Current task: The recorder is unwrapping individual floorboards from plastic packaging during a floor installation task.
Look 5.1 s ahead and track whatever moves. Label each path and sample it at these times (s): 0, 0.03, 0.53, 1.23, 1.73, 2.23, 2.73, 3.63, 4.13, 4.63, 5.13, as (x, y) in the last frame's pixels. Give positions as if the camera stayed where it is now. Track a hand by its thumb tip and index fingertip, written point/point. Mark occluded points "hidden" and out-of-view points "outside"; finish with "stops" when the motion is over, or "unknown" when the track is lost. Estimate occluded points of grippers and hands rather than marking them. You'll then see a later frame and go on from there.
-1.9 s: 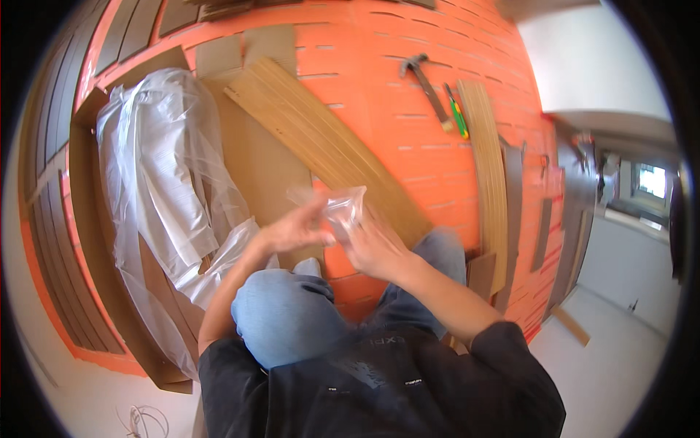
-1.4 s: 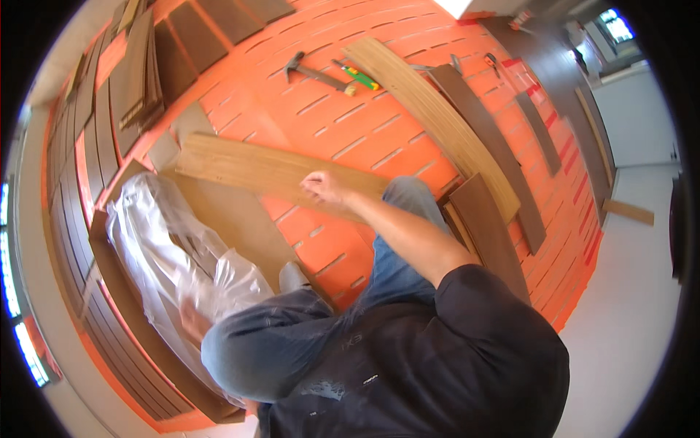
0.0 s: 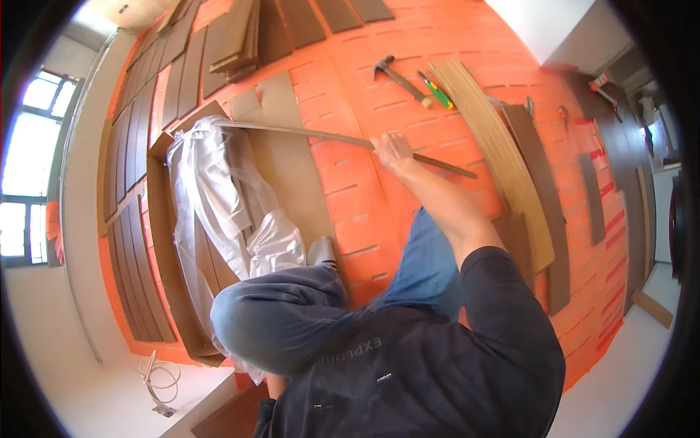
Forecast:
wooden floorboard: (350, 140) (348, 143) (350, 153) (435, 144) (511, 141) (514, 160) (486, 135) stops
white foam packing sheet: (224, 203) (224, 203) (224, 203) (224, 203) (224, 203) (224, 203) (230, 210) (243, 227) (235, 263) (275, 353) (293, 385)
left hand: (230, 254)/(229, 246) (231, 254)/(231, 246) (252, 244)/(253, 238) (276, 204)/(278, 197) (292, 165)/(294, 158) (362, 142)/(365, 138) (377, 154)/(379, 150) (223, 313)/(223, 304) (228, 278)/(209, 273) (268, 364)/(268, 365) (222, 289)/(211, 287)
right hand: (376, 147)/(378, 141) (377, 153)/(378, 147) (371, 165)/(371, 152) (476, 172)/(471, 158) (526, 185)/(528, 170) (500, 191)/(511, 182) (528, 269)/(526, 276) (488, 209)/(489, 204) (423, 206)/(425, 202) stops

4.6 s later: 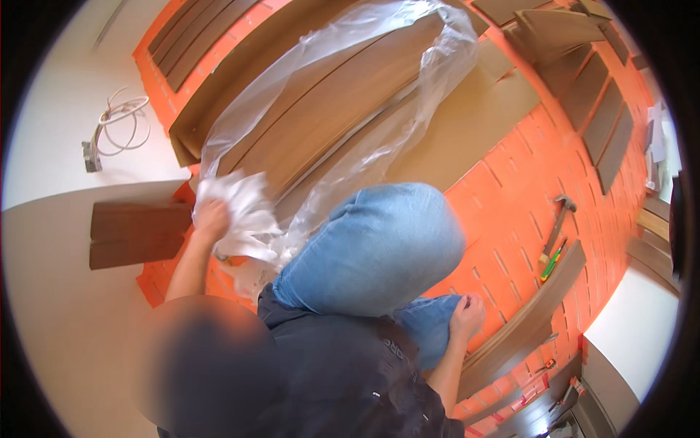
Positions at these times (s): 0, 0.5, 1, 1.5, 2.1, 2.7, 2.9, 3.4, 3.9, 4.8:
white foam packing sheet: (241, 214) (231, 278) hidden hidden hidden hidden hidden hidden hidden hidden
wooden floorboard: (334, 115) (334, 115) (344, 103) (354, 94) (321, 99) (515, 202) (510, 268) (499, 287) (478, 307) (481, 305)
left hand: (224, 214)/(222, 214) (285, 133)/(278, 115) (325, 156)/(331, 122) (330, 148)/(324, 101) (262, 144)/(257, 143) (417, 154)/(433, 139) (492, 215)/(505, 211) (500, 170)/(506, 172) (485, 200)/(490, 208) (491, 201)/(495, 207)
right hand: (466, 298)/(467, 296) (465, 296)/(467, 294) (465, 297)/(466, 296) (463, 296)/(465, 297) (462, 298)/(463, 297) (550, 376)/(556, 358) (512, 423)/(523, 402) (465, 401)/(473, 385) (451, 399)/(455, 385) (453, 392)/(457, 381)

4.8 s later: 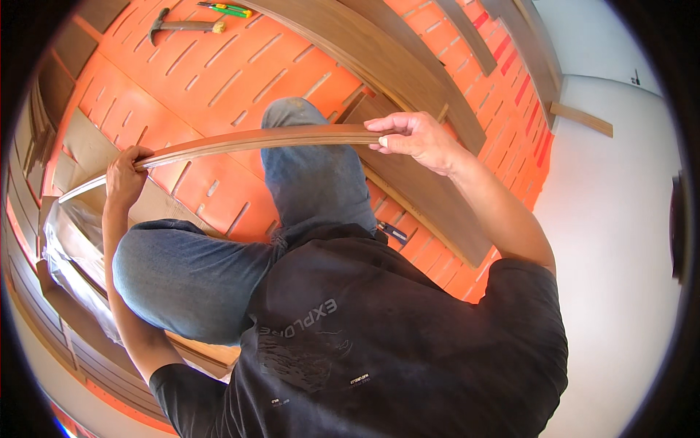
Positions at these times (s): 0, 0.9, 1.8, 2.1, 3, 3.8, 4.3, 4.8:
wooden floorboard: (235, 140) (222, 133) (217, 136) (217, 135) (204, 138) (204, 127) (174, 120) (163, 108)
clear plastic film: hidden hidden hidden hidden hidden hidden (375, 70) (300, 48)
left hand: (141, 164)/(147, 153) (140, 156)/(148, 146) (140, 152)/(146, 144) (141, 151)/(147, 145) (144, 146)/(151, 137) (164, 127)/(164, 127) (159, 79)/(158, 88) (150, 78)/(149, 80)
right hand: (381, 139)/(369, 128) (383, 129)/(389, 128) (382, 127)/(388, 122) (382, 127)/(389, 123) (386, 128)/(396, 128) (355, 142)/(366, 145) (385, 78)/(398, 86) (298, 57)/(318, 57)

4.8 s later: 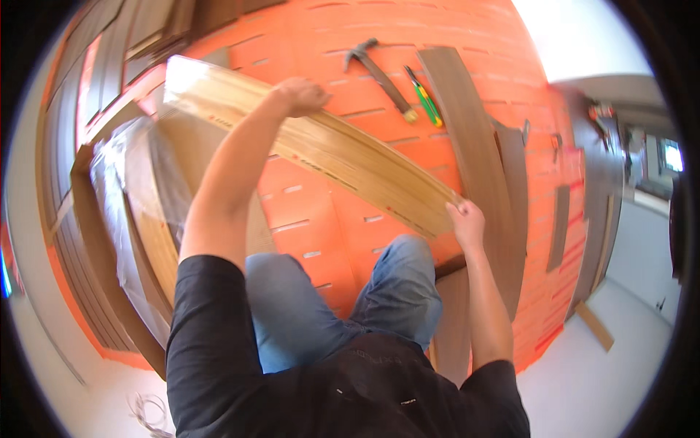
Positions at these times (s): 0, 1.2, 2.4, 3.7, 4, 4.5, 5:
wooden floorboard: (317, 148) (312, 165) (307, 167) (289, 141) (282, 125) stops
clear plastic film: (455, 198) (414, 196) (394, 187) (336, 141) (351, 158) (373, 185) (361, 194)
left hand: (322, 104)/(318, 100) (329, 124)/(323, 124) (331, 122)/(325, 123) (336, 121)/(331, 122) (345, 177)/(357, 153) (303, 159)/(311, 141) (239, 103)/(230, 81)
right hand: (449, 205)/(462, 217) (409, 220)/(415, 221) (384, 200)/(384, 210) (345, 176)/(351, 173) (385, 149)/(370, 156) (361, 175)/(360, 183) (349, 182)/(359, 193)

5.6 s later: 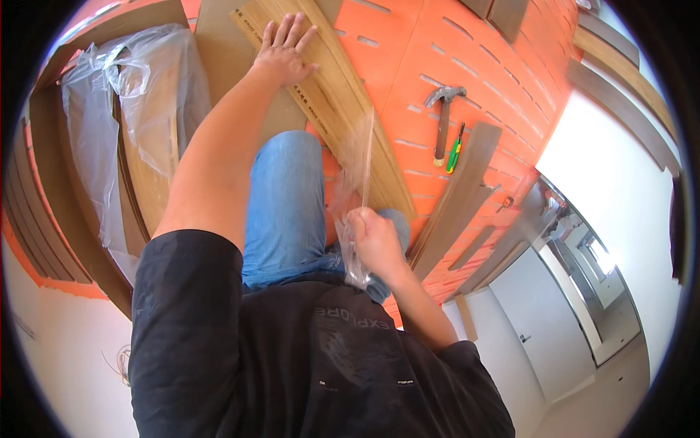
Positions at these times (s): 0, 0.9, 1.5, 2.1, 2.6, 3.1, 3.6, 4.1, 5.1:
wooden floorboard: (334, 104) (335, 106) (313, 79) (309, 76) (317, 70) (332, 81) (342, 86) (340, 92) (334, 84)
clear plastic film: (352, 208) (321, 204) (358, 154) (338, 143) (301, 122) (318, 90) (281, 70) (276, 77) (300, 140)
left hand: (313, 62)/(313, 27) (315, 61)/(314, 22) (329, 145)/(335, 135) (256, 52)/(268, 23) (265, 53)/(279, 21) (321, 119)/(322, 96) (347, 107)/(346, 68) (339, 104)/(337, 64) (345, 102)/(339, 67)
right hand: (353, 215)/(352, 220) (324, 247)/(328, 238) (368, 130)/(356, 158) (327, 112)/(329, 119) (289, 96)/(294, 110) (319, 77)/(326, 98) (266, 118)/(277, 122) (262, 159)/(274, 142) (322, 14)/(326, 26)

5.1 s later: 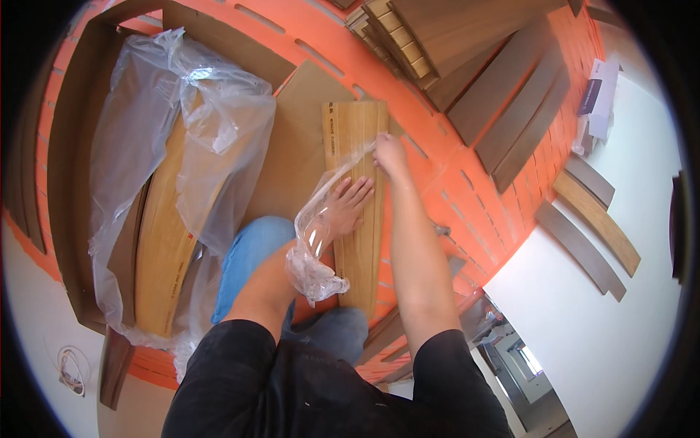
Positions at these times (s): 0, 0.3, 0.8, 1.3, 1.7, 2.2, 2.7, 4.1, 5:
clear plastic film: (312, 235) (298, 236) (299, 225) (306, 228) (302, 218) (301, 215) (305, 197) (365, 173) (360, 169)
right hand: (378, 131)/(374, 142) (379, 130)/(380, 140) (362, 131)/(365, 142) (397, 140)/(390, 155) (380, 121)/(388, 139) (380, 120)/(376, 129) (336, 139)/(341, 146) (380, 208)/(370, 221) (377, 208)/(365, 220)

